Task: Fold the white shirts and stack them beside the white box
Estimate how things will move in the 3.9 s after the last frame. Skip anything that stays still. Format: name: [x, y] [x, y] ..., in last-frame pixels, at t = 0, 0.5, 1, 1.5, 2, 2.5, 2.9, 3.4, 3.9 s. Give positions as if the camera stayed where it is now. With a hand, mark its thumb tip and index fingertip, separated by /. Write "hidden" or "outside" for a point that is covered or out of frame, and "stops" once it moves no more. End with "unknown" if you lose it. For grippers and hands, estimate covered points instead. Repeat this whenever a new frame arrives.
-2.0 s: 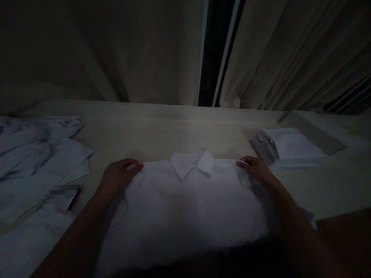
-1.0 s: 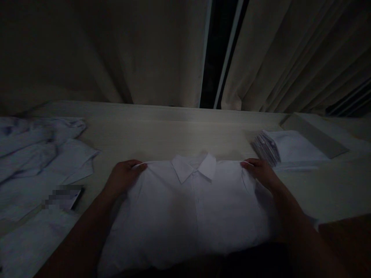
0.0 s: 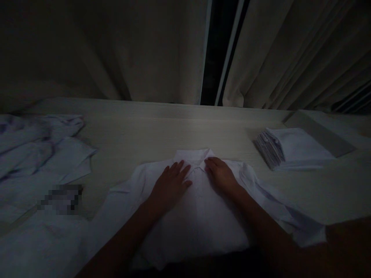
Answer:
left hand: [188, 180]/[187, 166] [181, 177]/[175, 160] [173, 175]/[166, 159] [187, 202]/[185, 188] [203, 208]/[195, 185] [201, 198]/[197, 180] [198, 193]/[196, 174] [200, 194]/[195, 175] [203, 208]/[204, 190]
right hand: [209, 168]/[205, 161] [210, 168]/[211, 158] [233, 163]/[233, 153] [224, 169]/[222, 163] [204, 186]/[197, 176] [202, 180]/[198, 175] [196, 178]/[200, 178] [198, 177]/[196, 180] [202, 178]/[199, 166]

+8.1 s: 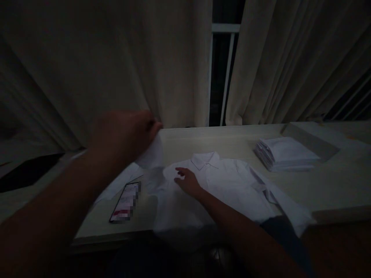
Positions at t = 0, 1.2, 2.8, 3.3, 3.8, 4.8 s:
left hand: [171, 124]/[155, 122] [180, 204]/[173, 201] [161, 198]/[162, 192] [160, 201]/[163, 199] [158, 200]/[161, 197] [180, 193]/[178, 183]
right hand: [177, 178]/[176, 170] [244, 173]/[245, 171] [200, 166]/[200, 163] [164, 167]/[169, 167] [169, 160]/[173, 161] [250, 182]/[250, 177]

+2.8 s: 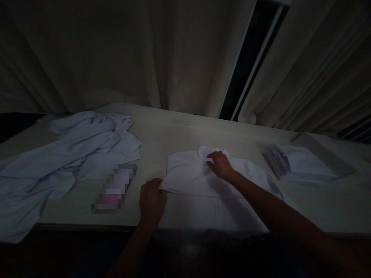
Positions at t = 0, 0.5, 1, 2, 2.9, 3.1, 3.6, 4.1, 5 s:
white collared shirt: [213, 198] [211, 199] [210, 199] [215, 198] [218, 192] [214, 191] [211, 193] stops
left hand: [160, 190]/[162, 183] [158, 194]/[162, 191] [156, 192]/[159, 188] [183, 187]/[181, 176] [191, 183]/[187, 176] [179, 181]/[176, 175] [164, 185]/[165, 177] [162, 179]/[161, 180] [164, 179]/[163, 182]
right hand: [209, 161]/[208, 158] [166, 154]/[172, 155] [173, 148]/[178, 149] [262, 189]/[261, 182] [224, 177]/[221, 171] [200, 167]/[197, 162] unknown

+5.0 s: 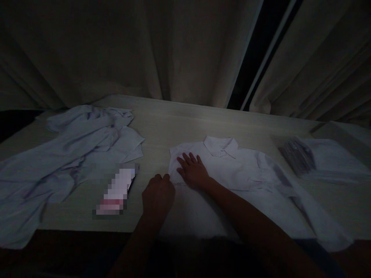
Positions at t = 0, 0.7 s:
left hand: [169, 181]/[168, 183] [193, 184]/[184, 167]
right hand: [179, 170]/[178, 159] [269, 186]/[265, 179]

